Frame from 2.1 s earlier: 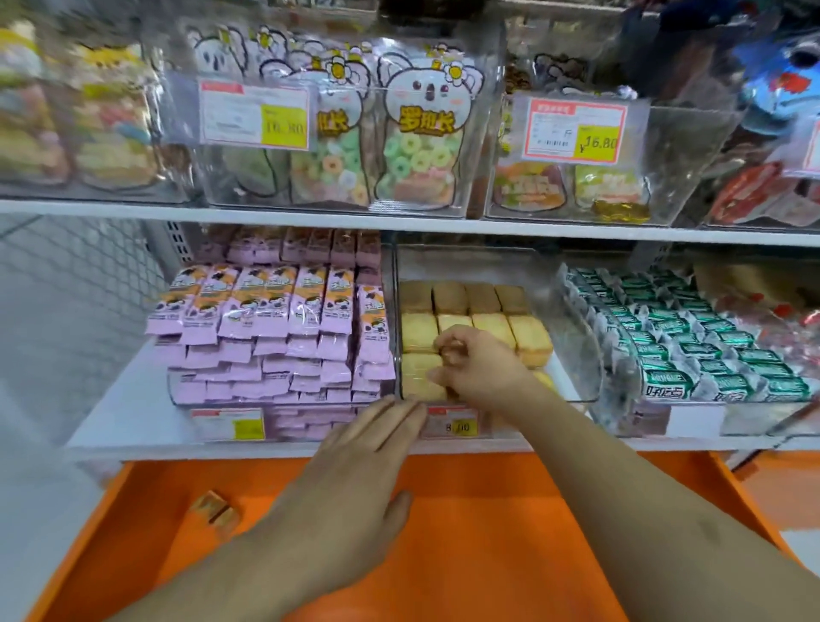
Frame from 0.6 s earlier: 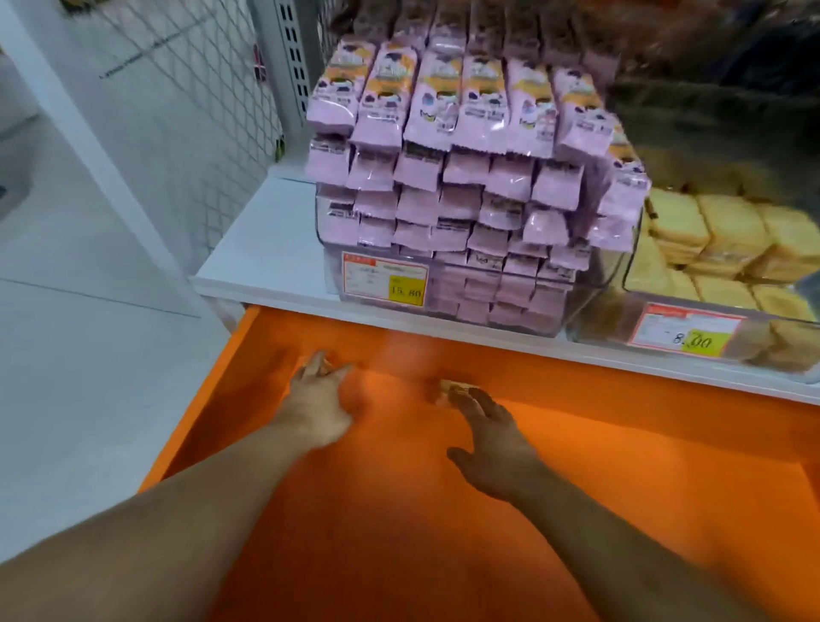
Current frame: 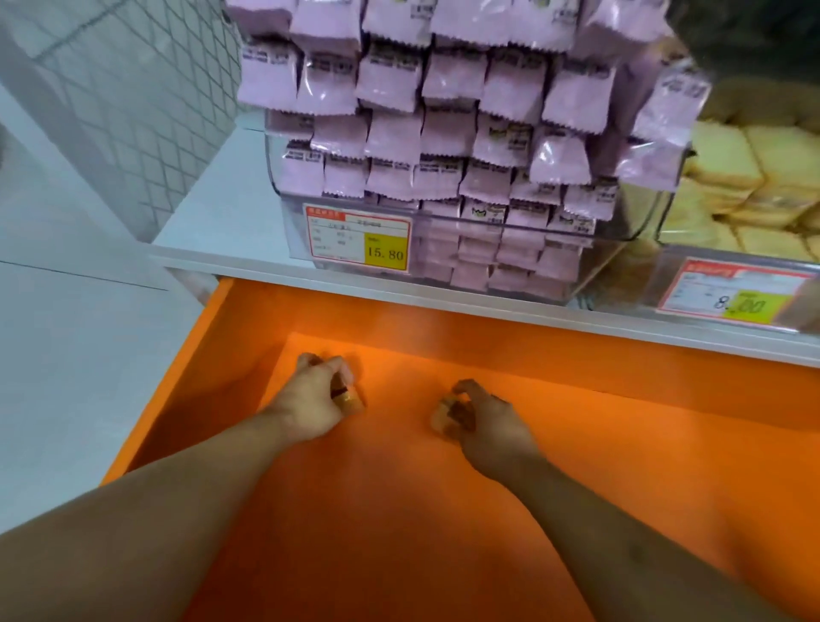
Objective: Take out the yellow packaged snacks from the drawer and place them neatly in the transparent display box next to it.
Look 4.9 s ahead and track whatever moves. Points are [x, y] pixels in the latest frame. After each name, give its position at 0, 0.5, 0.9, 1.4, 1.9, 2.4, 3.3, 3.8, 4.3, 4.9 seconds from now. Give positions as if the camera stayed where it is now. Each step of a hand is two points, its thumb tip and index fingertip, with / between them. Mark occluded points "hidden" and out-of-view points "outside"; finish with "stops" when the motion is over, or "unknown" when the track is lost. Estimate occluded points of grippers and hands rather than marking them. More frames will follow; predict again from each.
yellow packaged cake snack: [345, 395] [491, 427] [640, 390] [699, 336] [807, 381] outside [762, 217] stops
yellow packaged cake snack: [448, 414] [584, 457] outside outside outside outside outside [807, 226] [817, 228] outside
left hand: [346, 412]/[353, 389] [504, 472]/[522, 408] [761, 477]/[724, 381] outside/[779, 241] outside outside [784, 367]/outside [774, 355]/outside [772, 357]/outside [804, 361]/outside
right hand: [452, 427]/[452, 390] [585, 472]/[595, 435] outside outside outside outside [803, 227]/[802, 174] outside outside/[771, 191] outside/[812, 238]

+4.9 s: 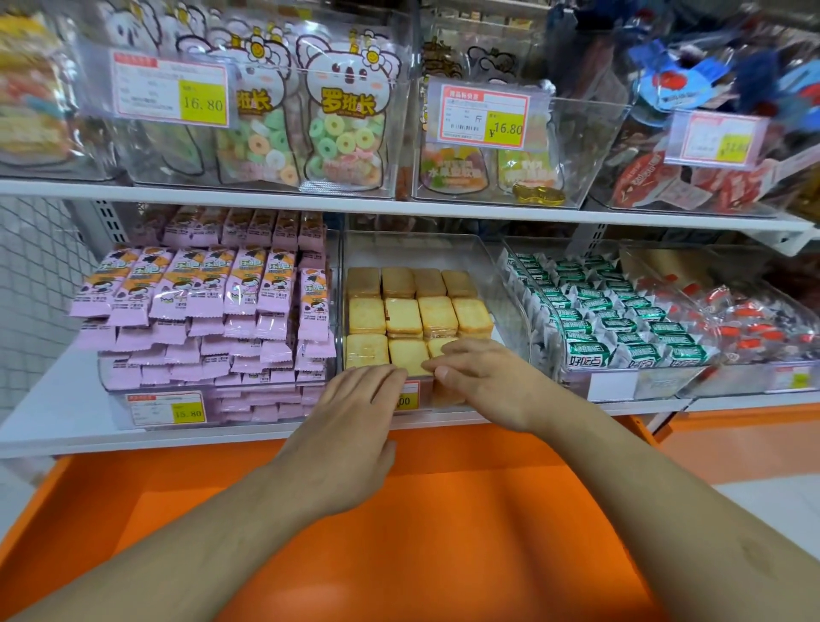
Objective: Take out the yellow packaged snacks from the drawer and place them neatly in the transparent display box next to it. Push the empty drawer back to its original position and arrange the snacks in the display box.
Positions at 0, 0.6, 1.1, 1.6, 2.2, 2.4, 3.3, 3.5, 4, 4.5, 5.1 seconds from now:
orange drawer: [391, 532] [391, 532] [391, 532] [373, 551] [369, 513] [366, 508] [365, 499] [364, 489] [366, 476] [388, 475] [388, 475]
left hand: [402, 429]/[410, 354] [401, 442]/[404, 362] outside outside [301, 555]/[299, 531] [295, 546]/[292, 497] [316, 579]/[299, 495] [322, 555]/[302, 473] [331, 521]/[305, 444] [351, 499]/[346, 443] [434, 381]/[413, 359]
right hand: [439, 365]/[426, 361] [433, 371]/[423, 346] outside outside [419, 535]/[409, 529] [424, 522]/[417, 488] [425, 567]/[440, 480] [421, 542]/[436, 462] [407, 501]/[432, 435] [423, 485]/[421, 437] [448, 352]/[452, 382]

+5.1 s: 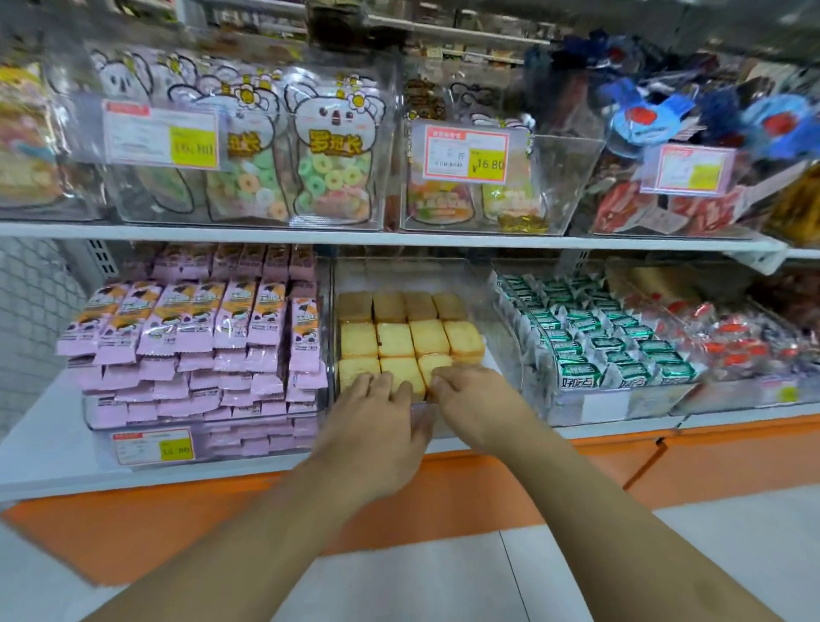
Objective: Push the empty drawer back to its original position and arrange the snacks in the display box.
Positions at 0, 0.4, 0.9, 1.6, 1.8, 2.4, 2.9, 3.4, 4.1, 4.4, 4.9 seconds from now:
left hand: [427, 409]/[405, 387] [423, 404]/[404, 400] [439, 398]/[426, 366] [438, 395]/[426, 370] [438, 400]/[426, 372] [432, 390]/[421, 369] [434, 388]/[423, 368] [413, 410]/[407, 401] [109, 362]/[127, 311] [126, 344]/[125, 290] [144, 363]/[135, 301]
right hand: [440, 378]/[445, 408] [440, 370]/[437, 384] [431, 352]/[441, 331] [443, 371]/[429, 336] [443, 369]/[429, 335] [439, 359]/[425, 330] [421, 347]/[403, 328] [416, 347]/[397, 311] [294, 390]/[281, 322] [304, 393]/[286, 314] [285, 405]/[281, 316]

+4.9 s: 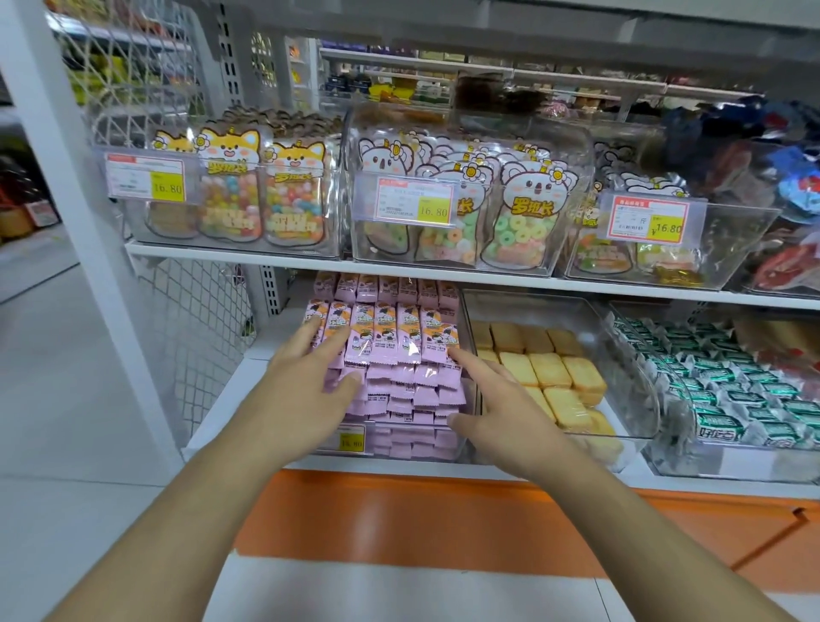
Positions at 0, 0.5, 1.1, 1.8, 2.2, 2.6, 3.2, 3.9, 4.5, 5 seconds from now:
left hand: [358, 369]/[347, 318] [357, 371]/[353, 315] [356, 374]/[353, 316] [355, 342]/[351, 304] [367, 300]/[362, 281] [370, 304]/[363, 278] [371, 300]/[364, 278] [393, 348]/[397, 301] [403, 380]/[406, 328] [401, 382]/[405, 330]
right hand: [454, 417]/[452, 340] [456, 411]/[452, 329] [444, 417]/[429, 325] [449, 351]/[446, 308] [429, 296]/[435, 300] [405, 303]/[404, 281] [402, 299]/[402, 278] [464, 363]/[460, 320] [463, 399]/[462, 346] [454, 410]/[459, 346]

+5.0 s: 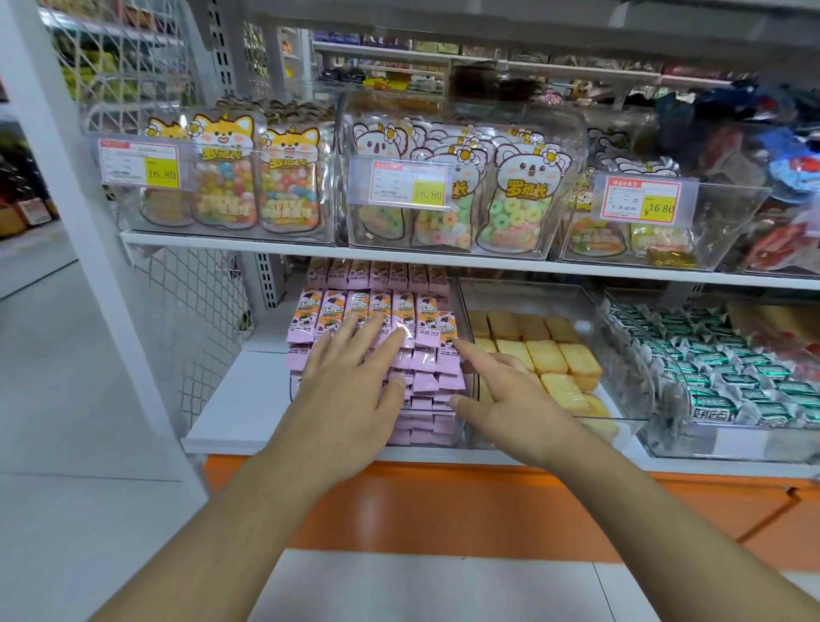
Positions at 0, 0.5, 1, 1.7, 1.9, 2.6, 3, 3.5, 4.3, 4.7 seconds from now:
left hand: [399, 365]/[403, 314] [398, 369]/[402, 318] [360, 344]/[357, 298] [344, 347]/[335, 303] [346, 348]/[342, 309] [421, 382]/[420, 328] [432, 379]/[431, 325] [430, 379]/[429, 327] [429, 370]/[425, 315] [378, 349]/[364, 301]
right hand: [452, 393]/[456, 331] [451, 397]/[458, 327] [440, 369]/[444, 307] [427, 380]/[423, 313] [429, 382]/[428, 310] [468, 406]/[470, 340] [453, 419]/[462, 340] [458, 419]/[463, 334] [454, 400]/[451, 310] [428, 390]/[428, 305]

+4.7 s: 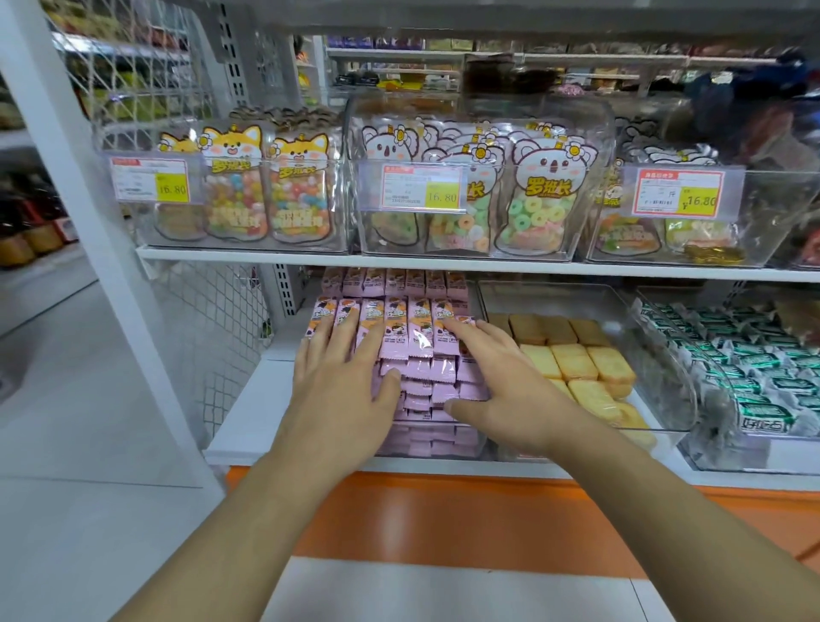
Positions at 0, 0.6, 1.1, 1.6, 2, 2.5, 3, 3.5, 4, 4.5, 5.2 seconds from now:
left hand: [393, 360]/[379, 310] [370, 373]/[359, 310] [371, 383]/[354, 312] [368, 380]/[347, 305] [340, 373]/[334, 310] [353, 401]/[331, 301] [352, 398]/[336, 306] [395, 404]/[392, 310] [411, 387]/[405, 319] [380, 322]/[382, 296] [372, 293]/[377, 269]
right hand: [447, 402]/[445, 312] [428, 387]/[428, 310] [426, 377]/[427, 308] [425, 375]/[425, 309] [420, 376]/[420, 310] [416, 399]/[422, 307] [411, 395]/[420, 309] [433, 396]/[444, 307] [439, 391]/[447, 307] [461, 334]/[463, 295] [422, 296]/[418, 270]

